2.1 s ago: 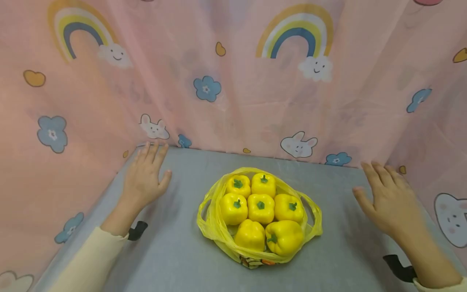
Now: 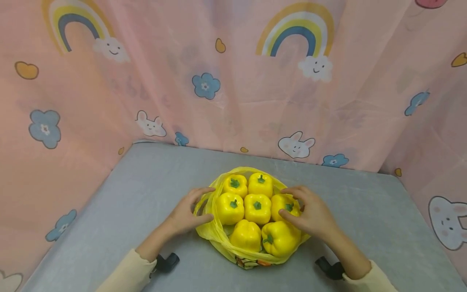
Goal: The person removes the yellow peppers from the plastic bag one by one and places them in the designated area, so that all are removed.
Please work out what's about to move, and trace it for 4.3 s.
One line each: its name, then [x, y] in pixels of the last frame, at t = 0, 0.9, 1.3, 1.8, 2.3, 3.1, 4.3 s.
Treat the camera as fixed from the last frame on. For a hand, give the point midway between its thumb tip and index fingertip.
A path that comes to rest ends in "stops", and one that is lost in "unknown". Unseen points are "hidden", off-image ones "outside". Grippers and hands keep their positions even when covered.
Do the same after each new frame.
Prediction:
yellow bell pepper: [285, 208] [284, 207] [284, 208] [287, 206] [297, 196] [322, 187] [317, 188]
right hand: [286, 202] [281, 202] [281, 202] [286, 198] [299, 190] [321, 180] [316, 181]

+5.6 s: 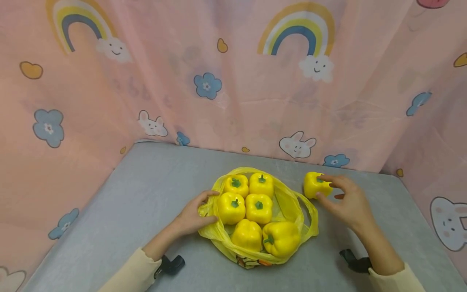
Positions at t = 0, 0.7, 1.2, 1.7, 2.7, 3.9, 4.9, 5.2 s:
yellow bell pepper: [282, 238] [282, 238] [282, 239] [281, 239] [283, 236] [307, 193] [347, 175] [353, 177]
right hand: [322, 185] [295, 214] [280, 234] [278, 238] [280, 234] [314, 192] [356, 173] [361, 175]

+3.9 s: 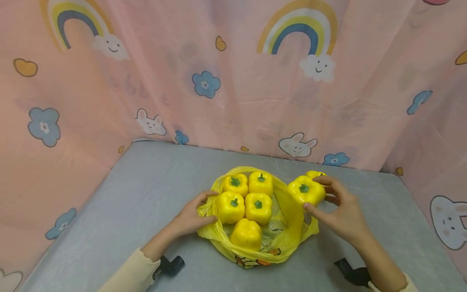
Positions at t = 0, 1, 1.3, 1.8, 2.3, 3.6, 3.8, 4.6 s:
yellow bell pepper: [306, 192] [347, 174] [353, 176] [353, 182] [347, 187] stops
right hand: [314, 191] [356, 172] [361, 174] [362, 179] [359, 183] [357, 179] [357, 180] [321, 191]

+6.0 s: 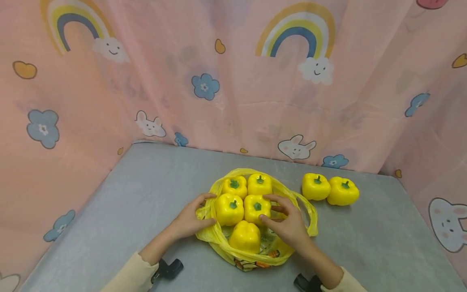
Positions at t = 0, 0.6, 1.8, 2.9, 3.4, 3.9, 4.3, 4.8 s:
yellow bell pepper: [257, 209] [258, 209] [274, 204] [326, 176] [355, 170] [377, 172] [380, 179] [374, 190]
right hand: [268, 206] [268, 207] [286, 198] [341, 171] [368, 164] [392, 165] [394, 172] [386, 182]

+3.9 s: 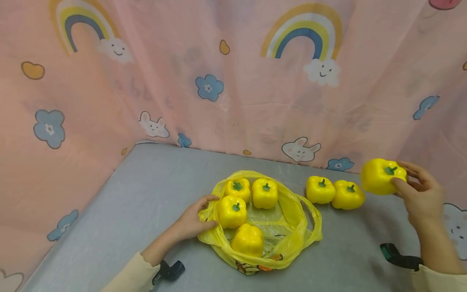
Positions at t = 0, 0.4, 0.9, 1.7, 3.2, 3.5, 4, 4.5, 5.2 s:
yellow bell pepper: [383, 176] [386, 184] [380, 195] [377, 201] stops
right hand: [399, 169] [401, 176] [393, 186] [387, 193] [396, 185] [388, 184] [355, 194] [312, 212] [273, 228]

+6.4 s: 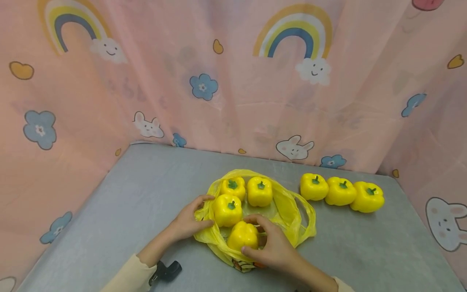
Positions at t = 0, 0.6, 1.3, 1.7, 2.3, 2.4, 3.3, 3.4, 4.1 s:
yellow bell pepper: [243, 237] [244, 237] [256, 232] [272, 224] [309, 212] [315, 212] [328, 214] [328, 214] [320, 213]
right hand: [248, 232] [249, 233] [260, 222] [276, 214] [312, 201] [318, 201] [329, 205] [327, 206] [321, 207]

